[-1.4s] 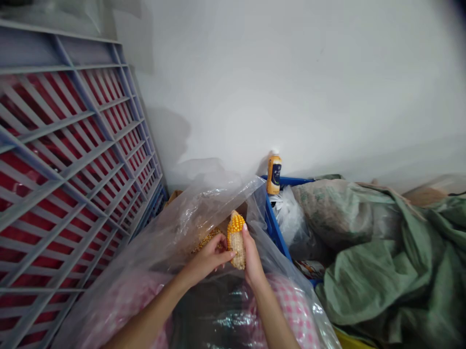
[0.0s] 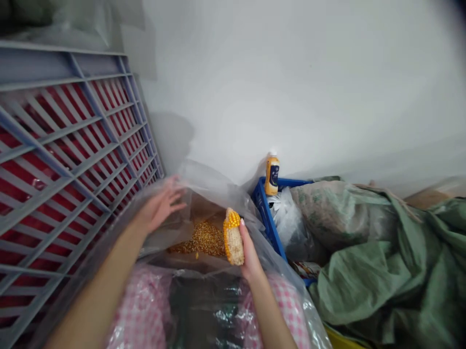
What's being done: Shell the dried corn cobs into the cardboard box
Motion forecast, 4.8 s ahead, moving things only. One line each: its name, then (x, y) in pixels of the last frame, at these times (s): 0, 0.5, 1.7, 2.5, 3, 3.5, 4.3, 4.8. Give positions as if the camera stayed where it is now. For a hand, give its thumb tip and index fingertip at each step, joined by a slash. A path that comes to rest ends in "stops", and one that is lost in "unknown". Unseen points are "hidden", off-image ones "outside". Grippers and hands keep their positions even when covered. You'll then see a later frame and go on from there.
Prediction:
partly shelled corn cob: (233, 238) (225, 243) (208, 247) (205, 250) (203, 237) (220, 231) (222, 236) (217, 232)
small green-handled screwdriver: hidden hidden hidden hidden (217, 255) (237, 239) (231, 231) (228, 226)
large clear plastic bag: (183, 194) (188, 208) stops
left hand: (174, 185)/(181, 181) (200, 198)/(205, 200) (207, 216)/(211, 223) (206, 218)/(208, 225) (190, 213)/(200, 217) (213, 220)/(214, 219) (218, 223)/(229, 229) unknown
right hand: (241, 222)/(228, 220) (229, 229)/(218, 230) (213, 233)/(202, 236) (207, 237)/(202, 235) (214, 233)/(202, 242) (225, 235)/(228, 222) (233, 225)/(226, 226) (230, 228)/(224, 228)

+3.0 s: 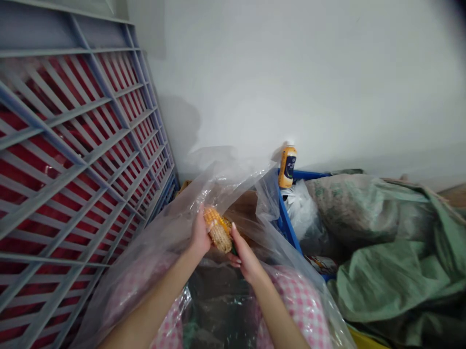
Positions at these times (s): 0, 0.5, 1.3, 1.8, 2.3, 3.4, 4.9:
partly shelled corn cob: (218, 229) (235, 224) (237, 229) (232, 224) (227, 220) (229, 232) (223, 220)
small green-handled screwdriver: (234, 248) (254, 232) (248, 224) (244, 219) (238, 235) (237, 243) (234, 232)
left hand: (204, 204)/(214, 209) (228, 212)/(228, 211) (233, 216)/(243, 222) unknown
right hand: (230, 225)/(217, 234) (242, 228)/(243, 214) (251, 218)/(241, 219) (247, 222)/(239, 220) (237, 234)/(239, 251) (238, 244)/(237, 248) (224, 229)/(226, 229)

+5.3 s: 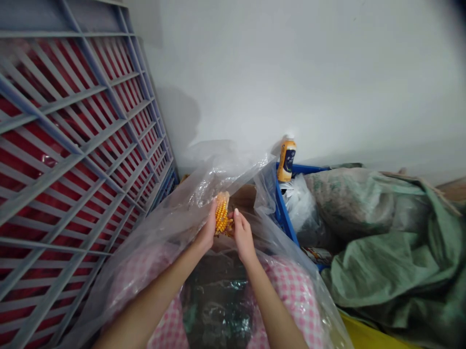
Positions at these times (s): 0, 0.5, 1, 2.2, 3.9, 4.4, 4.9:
small green-handled screwdriver: (231, 220) (236, 220) hidden (233, 220) (230, 214) (234, 232) (232, 232)
left hand: (215, 200)/(220, 198) (222, 206)/(228, 202) (220, 207)/(228, 203) (217, 205)/(227, 205) (214, 203)/(228, 203) (210, 196)/(221, 201) (218, 202)/(222, 198)
right hand: (235, 211)/(228, 220) (225, 215)/(226, 213) (228, 214)/(225, 216) (225, 217)/(223, 212) (234, 213)/(226, 210) (232, 229)/(228, 239) (230, 233)/(228, 249)

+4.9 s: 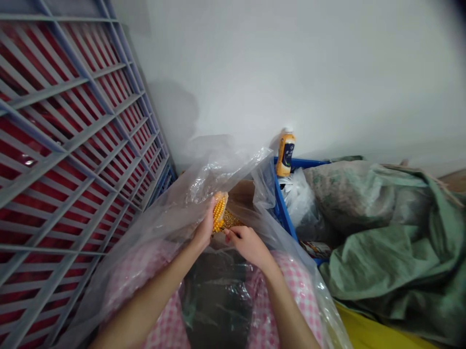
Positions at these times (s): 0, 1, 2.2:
partly shelled corn cob: (219, 211) (210, 214) (213, 212)
left hand: (214, 199)/(219, 195) (204, 207)/(220, 207) (205, 201)/(214, 203)
right hand: (226, 230)/(225, 246) (222, 222)/(217, 232) (224, 231)/(223, 243)

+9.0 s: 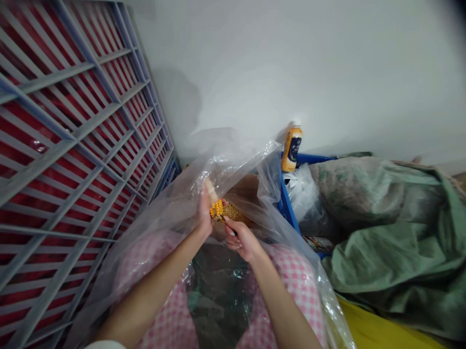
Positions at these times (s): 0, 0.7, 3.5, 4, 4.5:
partly shelled corn cob: (213, 200) (155, 132) (216, 204) stops
small green-handled screwdriver: (229, 226) (246, 219) (229, 212) (228, 215) (231, 208)
large clear plastic bag: (197, 180) (192, 155) (207, 166) stops
left hand: (202, 189)/(219, 195) (143, 132)/(167, 128) (214, 192)/(225, 201) (213, 187)/(223, 197) (214, 187)/(225, 196)
right hand: (224, 216)/(231, 233) (246, 209)/(246, 214) (228, 211)/(231, 227) (230, 214)/(231, 231) (228, 208)/(227, 211)

